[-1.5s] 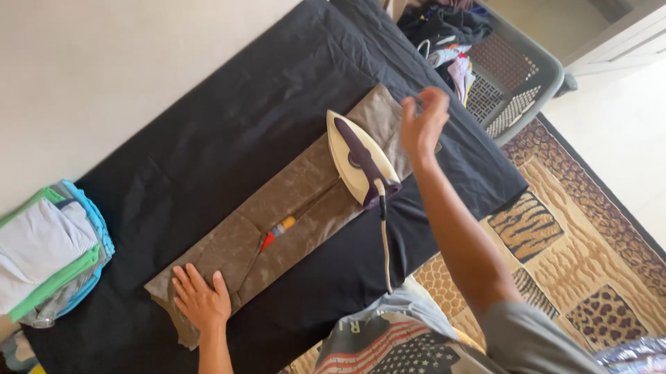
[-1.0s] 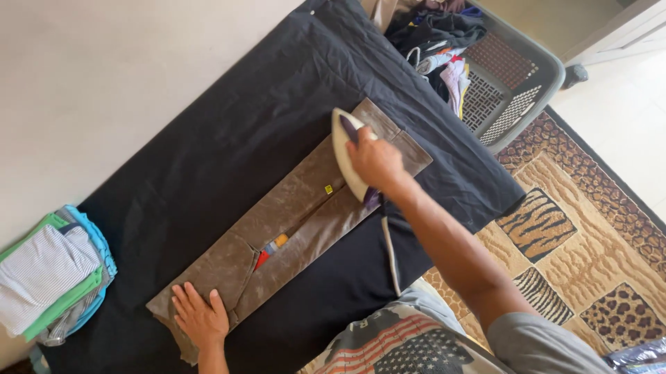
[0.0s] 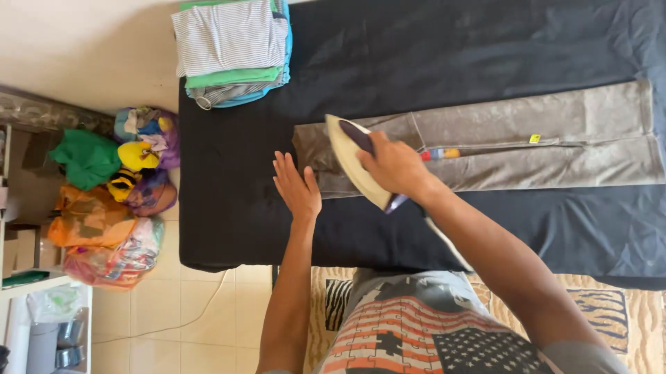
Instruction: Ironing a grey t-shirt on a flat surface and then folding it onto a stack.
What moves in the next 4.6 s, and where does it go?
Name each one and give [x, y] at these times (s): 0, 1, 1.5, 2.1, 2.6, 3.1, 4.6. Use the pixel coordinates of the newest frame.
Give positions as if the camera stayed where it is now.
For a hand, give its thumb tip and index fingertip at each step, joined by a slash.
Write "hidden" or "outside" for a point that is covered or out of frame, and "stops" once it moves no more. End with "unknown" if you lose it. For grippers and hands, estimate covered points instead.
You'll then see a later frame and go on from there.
cream and purple clothes iron: [362, 163] [381, 181] [608, 223] [619, 233] [616, 249] stops
brownish-grey t-shirt: [479, 145] [479, 145] [479, 145] [501, 140] [537, 130] [601, 114] [473, 150]
left hand: [308, 167]/[287, 153] [303, 189]/[283, 184] [315, 189]/[313, 193] [336, 163]/[333, 172] [371, 132]/[358, 130] [628, 138]/[633, 116] [305, 145]/[317, 128]
right hand: [360, 154]/[373, 139] [388, 194]/[395, 177] [608, 236]/[617, 235] [596, 261]/[618, 247] outside outside/[632, 89] [320, 137]/[342, 134]

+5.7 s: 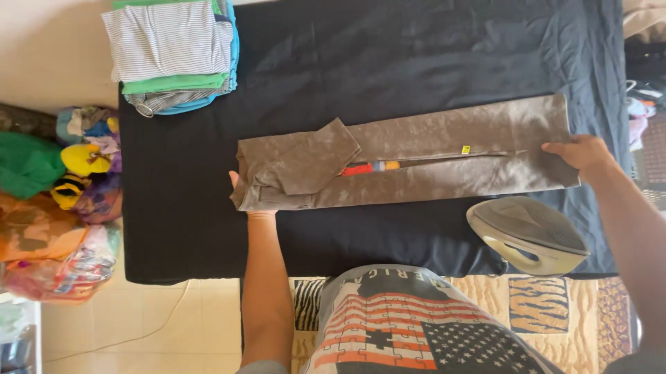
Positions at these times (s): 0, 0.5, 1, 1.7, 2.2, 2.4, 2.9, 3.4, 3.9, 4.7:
cream and purple clothes iron: [527, 236] [527, 236] [527, 236] [527, 236] [527, 236] [527, 236] [548, 233] [459, 165] [457, 185] [509, 151]
brownish-grey t-shirt: [406, 158] [389, 165] [352, 167] [388, 168] [407, 169] [382, 166] stops
left hand: [229, 174]/[250, 151] [234, 173]/[252, 148] [229, 172]/[247, 142] [396, 126]/[385, 107] [431, 119]/[422, 116] [432, 125]/[428, 109] [487, 173]/[499, 130] [421, 136]/[407, 103] [423, 140]/[417, 107] [446, 160]/[442, 124]
right hand: [544, 146]/[559, 148] [517, 146]/[531, 136] [508, 132]/[521, 107] [440, 240]/[444, 231] [442, 213]/[447, 203] [448, 252]/[454, 243] [552, 255]/[561, 255] [469, 151]/[477, 161] [464, 165]/[467, 174] [516, 148]/[526, 132]

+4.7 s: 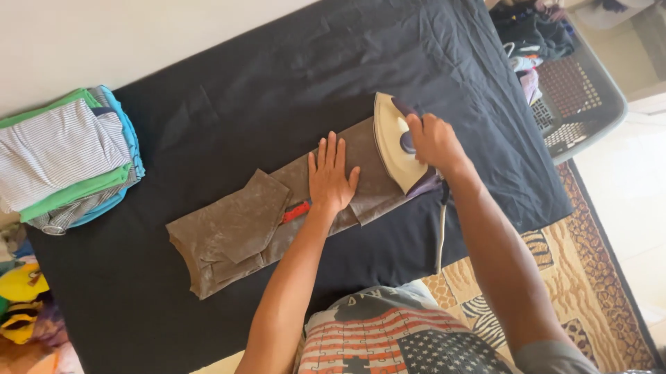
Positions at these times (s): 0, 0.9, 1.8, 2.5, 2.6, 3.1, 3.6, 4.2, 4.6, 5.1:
cream and purple clothes iron: [402, 145] [482, 162] [484, 178] [484, 178] [484, 178] [484, 178] [484, 178] [484, 178] [480, 183] [337, 196]
brownish-grey t-shirt: [297, 206] [297, 206] [291, 215] [353, 178] [358, 177] [359, 176] [355, 177] [354, 186] stops
left hand: [357, 169]/[339, 140] [186, 284]/[162, 291] [222, 253]/[211, 249] [365, 230]/[346, 198] [359, 223]/[335, 189] [338, 213]/[313, 189] [296, 190]/[290, 194] [326, 198]/[298, 175] [308, 199]/[298, 205] [305, 197]/[300, 204]
right hand: [408, 139]/[409, 123] [494, 153]/[504, 144] [253, 214]/[259, 190] [397, 143]/[374, 137] [410, 140]/[379, 134] [407, 148]/[388, 148] [405, 148]/[413, 134] [395, 174]/[419, 139] [484, 183]/[502, 185] [333, 198]/[354, 186]

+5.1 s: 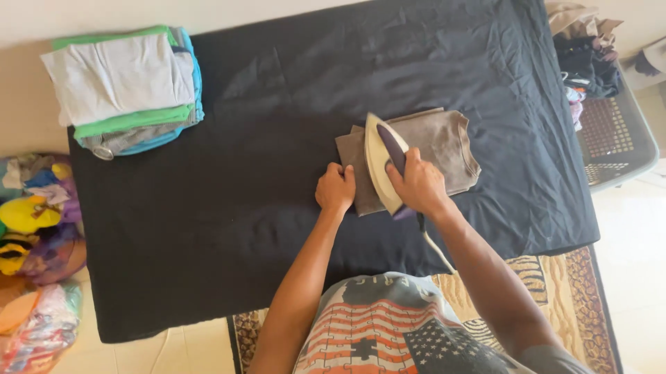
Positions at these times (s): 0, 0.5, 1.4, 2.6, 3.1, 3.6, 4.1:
cream and purple clothes iron: [390, 166] [377, 165] [379, 174] [477, 180] [474, 145] [474, 169] [451, 161]
left hand: [351, 165]/[342, 173] [340, 168]/[340, 169] [335, 157]/[324, 143] [367, 161]/[352, 137] stops
right hand: [389, 166]/[409, 160] [376, 164]/[395, 159] [379, 173]/[397, 169] [489, 180]/[494, 188] [486, 141]/[492, 147] [483, 167]/[491, 176] [458, 158]/[464, 154]

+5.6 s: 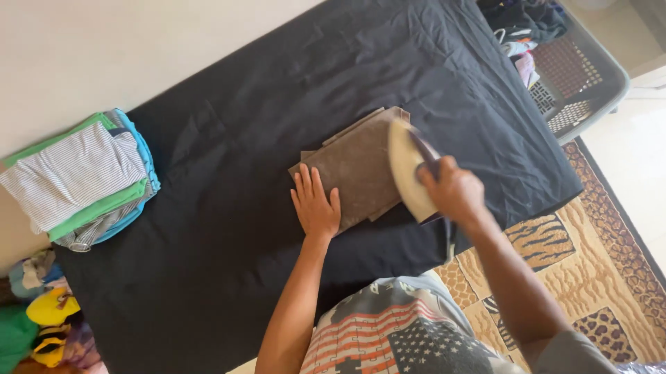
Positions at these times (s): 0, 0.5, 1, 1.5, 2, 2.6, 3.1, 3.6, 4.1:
cream and purple clothes iron: [416, 171] [459, 154] [459, 154] [459, 154] [465, 156] [341, 181] [414, 138] [374, 160] [370, 164]
brownish-grey t-shirt: [359, 169] [359, 169] [365, 178] [354, 143] [364, 164] stops
left hand: [335, 188]/[312, 169] [308, 181]/[288, 165] [299, 173]/[292, 170] [324, 205]/[318, 199] [322, 205]/[305, 181] [321, 195]/[307, 170] [320, 196]/[306, 171] [318, 194]/[303, 170] [325, 195]/[312, 170]
right hand: [420, 170]/[444, 172] [438, 140]/[455, 103] [383, 138]/[369, 122] [432, 154]/[420, 141] [470, 147]/[481, 159] [339, 179]/[360, 173] [413, 125]/[437, 126] [372, 151]/[396, 144] [370, 164]/[393, 155]

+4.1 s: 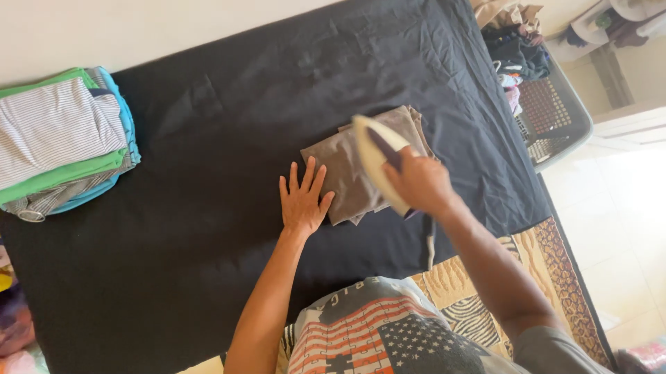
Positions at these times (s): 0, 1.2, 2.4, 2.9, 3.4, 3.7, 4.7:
cream and purple clothes iron: [386, 165] [343, 183] [340, 216] [358, 190] [432, 154] [490, 106] [489, 150]
left hand: [332, 192]/[322, 166] [306, 185]/[289, 160] [293, 184]/[287, 161] [336, 182]/[321, 156] [341, 185]/[323, 160] [341, 183]/[324, 157] [330, 184]/[318, 189]
right hand: [385, 166]/[408, 159] [338, 177]/[360, 171] [330, 223]/[352, 215] [357, 185]/[376, 182] [442, 141]/[460, 144] [487, 138]/[496, 143] [427, 197]/[438, 188]

